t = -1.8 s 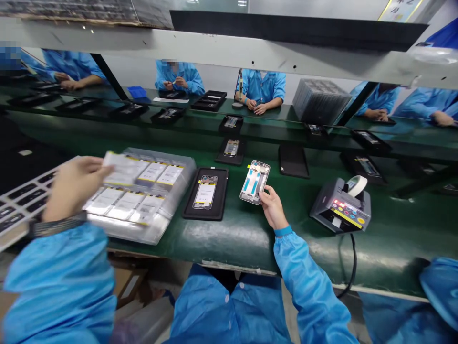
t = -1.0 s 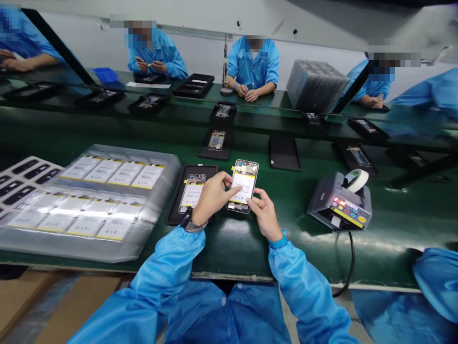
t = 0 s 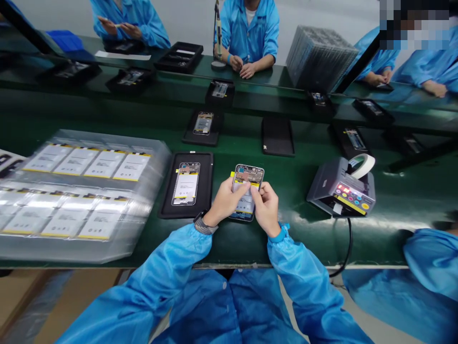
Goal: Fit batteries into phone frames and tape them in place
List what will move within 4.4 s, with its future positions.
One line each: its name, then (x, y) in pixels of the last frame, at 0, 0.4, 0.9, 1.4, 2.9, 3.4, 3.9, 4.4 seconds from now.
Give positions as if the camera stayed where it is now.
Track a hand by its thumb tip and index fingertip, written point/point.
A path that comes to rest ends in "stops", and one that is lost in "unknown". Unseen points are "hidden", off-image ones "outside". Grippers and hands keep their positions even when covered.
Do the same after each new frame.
open phone frame: (245, 192) (248, 195) (251, 201) (249, 195) (246, 192) (246, 191) (247, 191) (255, 193)
white battery with yellow edges: (245, 196) (247, 200) (250, 206) (248, 198) (248, 195) (248, 194) (247, 193) (255, 194)
small piece of white tape: (338, 208) (338, 208) (338, 208) (338, 208) (256, 210) (255, 210) (255, 209) hidden
left hand: (252, 183)/(249, 180) (253, 186)/(250, 183) (256, 190)/(254, 188) (251, 188)/(251, 186) (251, 184)/(247, 179) (251, 183)/(247, 179) (250, 184)/(247, 178) (260, 199)/(255, 183)
right hand: (252, 187)/(253, 192) (254, 189)/(253, 188) (255, 189)/(259, 198) (345, 215)/(342, 221) (257, 209)/(257, 216) (255, 208)/(257, 214) (257, 208)/(264, 205) (259, 198)/(257, 204)

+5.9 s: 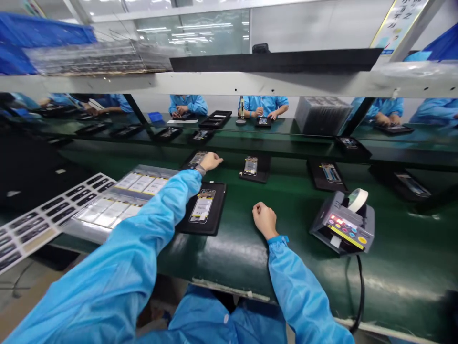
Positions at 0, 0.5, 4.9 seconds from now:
left hand: (232, 156)/(228, 156) (255, 170)/(246, 158) (204, 198)/(208, 198)

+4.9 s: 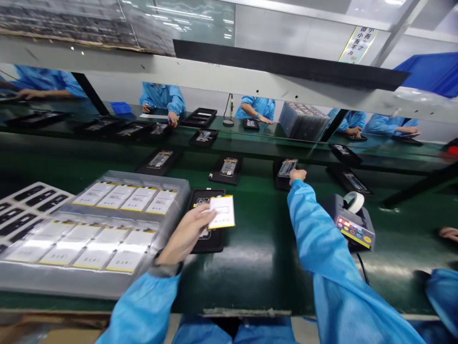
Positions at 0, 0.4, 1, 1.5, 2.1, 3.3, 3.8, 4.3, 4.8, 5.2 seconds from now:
open phone frame: hidden (253, 208) (252, 213) (250, 216) (258, 226) (259, 230) (259, 231) (261, 233) stops
white battery with yellow edges: (221, 211) (251, 211) (251, 215) (251, 217) (257, 229) (258, 234) (258, 235) (260, 238) stops
left hand: (221, 213)/(218, 211) (254, 210)/(246, 210) (249, 215)/(239, 205) (256, 216)/(250, 209) (261, 218)/(258, 220) (264, 221)/(260, 223) (263, 223)/(259, 226) (264, 223)/(261, 223) (264, 226)/(262, 226) (265, 227)/(261, 229)

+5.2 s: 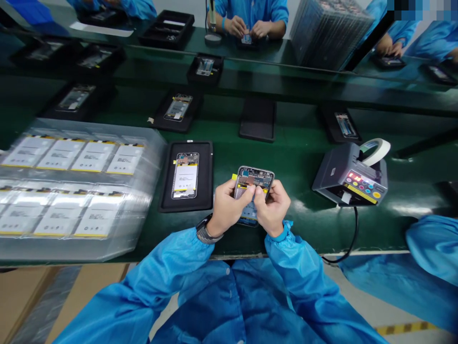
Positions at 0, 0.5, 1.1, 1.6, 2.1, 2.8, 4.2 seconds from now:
open phone frame: (252, 195) (244, 182) (244, 184) (245, 182) (248, 180) (246, 180) (253, 183)
white battery with yellow edges: (250, 201) (244, 184) (244, 187) (246, 186) (248, 184) (246, 184) (252, 187)
small piece of white tape: (346, 198) (346, 198) (346, 198) (347, 200) (260, 205) (253, 203) hidden
left hand: (256, 187)/(251, 188) (245, 176)/(244, 173) (248, 178)/(246, 174) (250, 178)/(246, 173) (251, 177)/(248, 172) (248, 176)/(246, 171) (253, 182)/(252, 176)
right hand: (256, 188)/(257, 187) (357, 206)/(352, 210) (352, 199)/(347, 204) (350, 201)/(349, 207) (258, 204)/(259, 208) (254, 199)/(255, 203) (252, 200)/(257, 199)

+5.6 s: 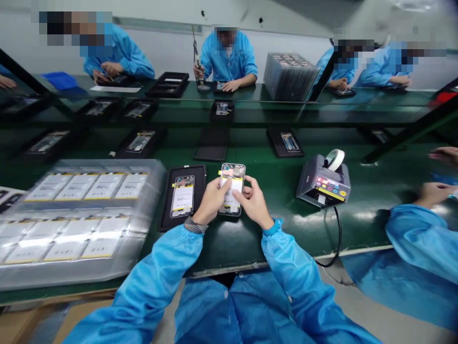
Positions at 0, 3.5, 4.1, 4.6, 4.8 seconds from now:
open phone frame: (231, 189) (175, 144) stops
white battery with yellow edges: (230, 193) (174, 146) stops
open phone frame: (289, 141) hidden (239, 184) stops
white battery with yellow edges: hidden (97, 181) (233, 186) (236, 188) (237, 189)
left hand: (236, 179)/(234, 183) (102, 175)/(86, 179) (237, 183)/(224, 184) (238, 188)/(227, 188) (238, 189)/(226, 188)

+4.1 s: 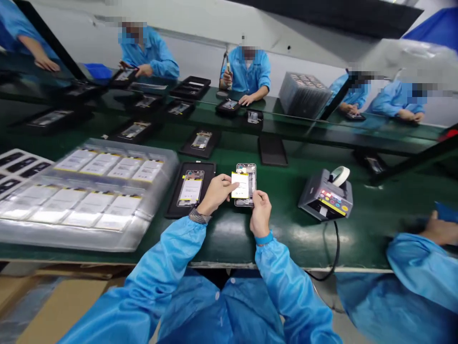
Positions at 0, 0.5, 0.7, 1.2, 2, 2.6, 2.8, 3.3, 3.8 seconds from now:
open phone frame: (245, 184) (244, 186) (244, 186) (244, 191) (243, 197) (243, 197) (242, 198) (242, 204) (243, 202)
white battery with yellow edges: (240, 185) (243, 187) (243, 189) (243, 194) (242, 201) (242, 201) (242, 202) (242, 208) (242, 207)
left hand: (244, 183)/(232, 183) (245, 187)/(234, 186) (244, 188)/(233, 186) (248, 191)/(241, 188) (247, 189)/(241, 191) (247, 189)/(242, 191) (247, 190)/(242, 191) (247, 192)/(242, 193) (248, 192)/(245, 191)
right hand: (254, 192)/(255, 193) (251, 196)/(254, 196) (251, 196)/(254, 197) (251, 187)/(254, 183) (248, 190)/(252, 191) (247, 190)/(252, 192) (247, 190)/(252, 192) (247, 191)/(251, 194) (248, 190)/(251, 190)

